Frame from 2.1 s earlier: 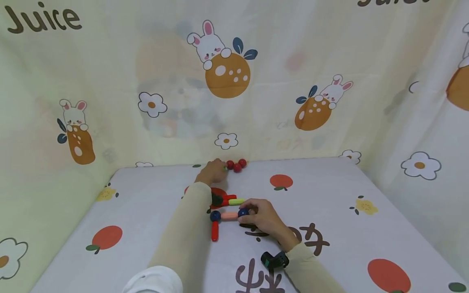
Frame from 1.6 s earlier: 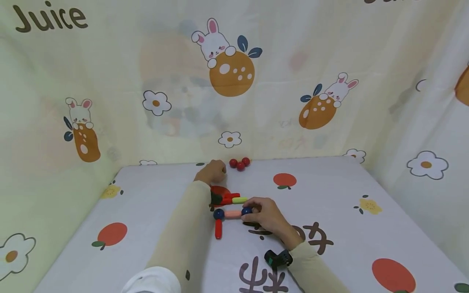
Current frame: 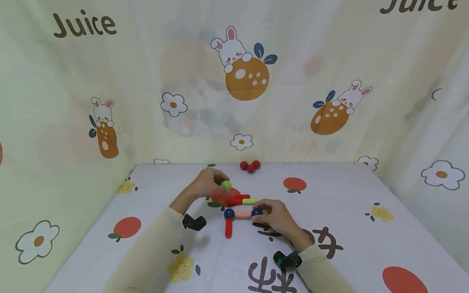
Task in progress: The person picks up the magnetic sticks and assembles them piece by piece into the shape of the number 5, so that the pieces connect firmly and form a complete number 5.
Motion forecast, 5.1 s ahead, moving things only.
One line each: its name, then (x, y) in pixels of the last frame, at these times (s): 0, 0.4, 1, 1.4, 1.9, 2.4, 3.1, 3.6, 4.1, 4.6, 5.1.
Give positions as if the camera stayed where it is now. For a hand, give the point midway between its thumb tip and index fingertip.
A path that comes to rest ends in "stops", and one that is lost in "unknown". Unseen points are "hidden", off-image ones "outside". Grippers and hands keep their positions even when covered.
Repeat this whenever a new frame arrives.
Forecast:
green magnetic ball: (226, 186) (231, 197) (232, 228) (231, 239) (230, 241) (229, 241) stops
left hand: (238, 185) (243, 197) (243, 227) (243, 238) (243, 241) (242, 242) (242, 240) (241, 238) (239, 233) stops
right hand: (259, 210) (259, 210) (259, 210) (259, 210) (259, 210) (259, 210) (259, 210) (258, 209) (258, 205) (260, 194) (260, 192)

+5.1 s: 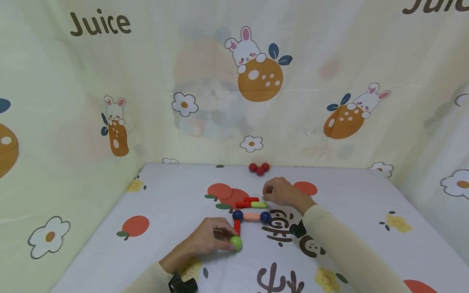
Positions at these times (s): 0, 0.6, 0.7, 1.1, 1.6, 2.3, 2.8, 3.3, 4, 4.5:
red magnetic stick: (251, 199) (251, 199) (251, 199) (251, 199) (249, 199) (249, 198) (254, 194) (257, 200) (255, 221) (253, 235)
right hand: (270, 196) (268, 201) (267, 200) (258, 197) (257, 200) (258, 199) (261, 195) (262, 200) (261, 221) (260, 234)

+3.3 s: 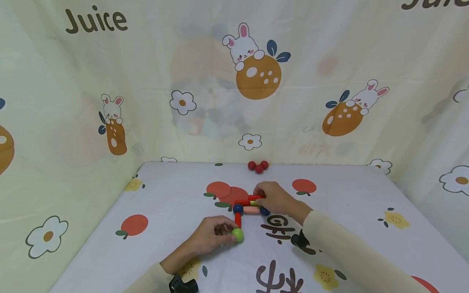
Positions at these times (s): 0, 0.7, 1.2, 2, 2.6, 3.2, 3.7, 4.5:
red magnetic stick: (256, 198) (254, 219) (252, 233) stops
right hand: (261, 198) (260, 220) (259, 232) (260, 228) (270, 199) (271, 185) (263, 178) (262, 173)

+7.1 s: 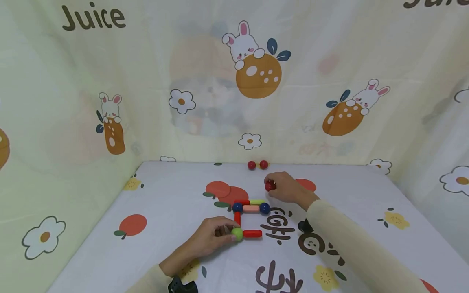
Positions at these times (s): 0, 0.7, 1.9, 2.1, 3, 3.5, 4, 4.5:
red magnetic ball: (270, 186) (271, 195) (268, 229) (267, 232) stops
right hand: (272, 187) (274, 195) (270, 231) (269, 232) (269, 233) (266, 219) (262, 203) (255, 194)

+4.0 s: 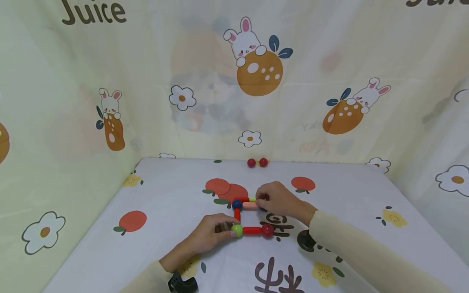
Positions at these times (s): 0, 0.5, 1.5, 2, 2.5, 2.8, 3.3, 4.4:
red magnetic ball: (267, 230) (267, 230) (267, 230) (267, 230) (267, 230) (267, 230) (267, 230) (268, 221)
red magnetic stick: (242, 199) (242, 199) (242, 199) (241, 198) (240, 199) (240, 198) (242, 194) (265, 192)
right hand: (262, 201) (255, 191) (249, 193) (248, 197) (250, 199) (251, 200) (253, 196) (272, 195)

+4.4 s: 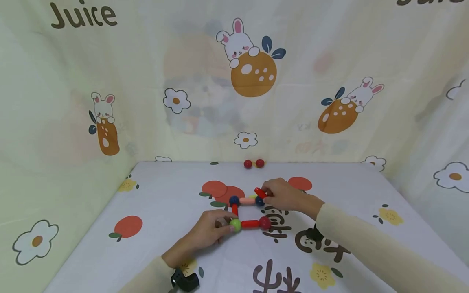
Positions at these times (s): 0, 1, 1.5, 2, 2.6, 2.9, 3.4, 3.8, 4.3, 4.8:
red magnetic stick: (261, 193) (270, 231) (268, 233) stops
right hand: (269, 196) (276, 229) (273, 232) (272, 236) (275, 215) (270, 200) (263, 183) (256, 178) (255, 182) (255, 188)

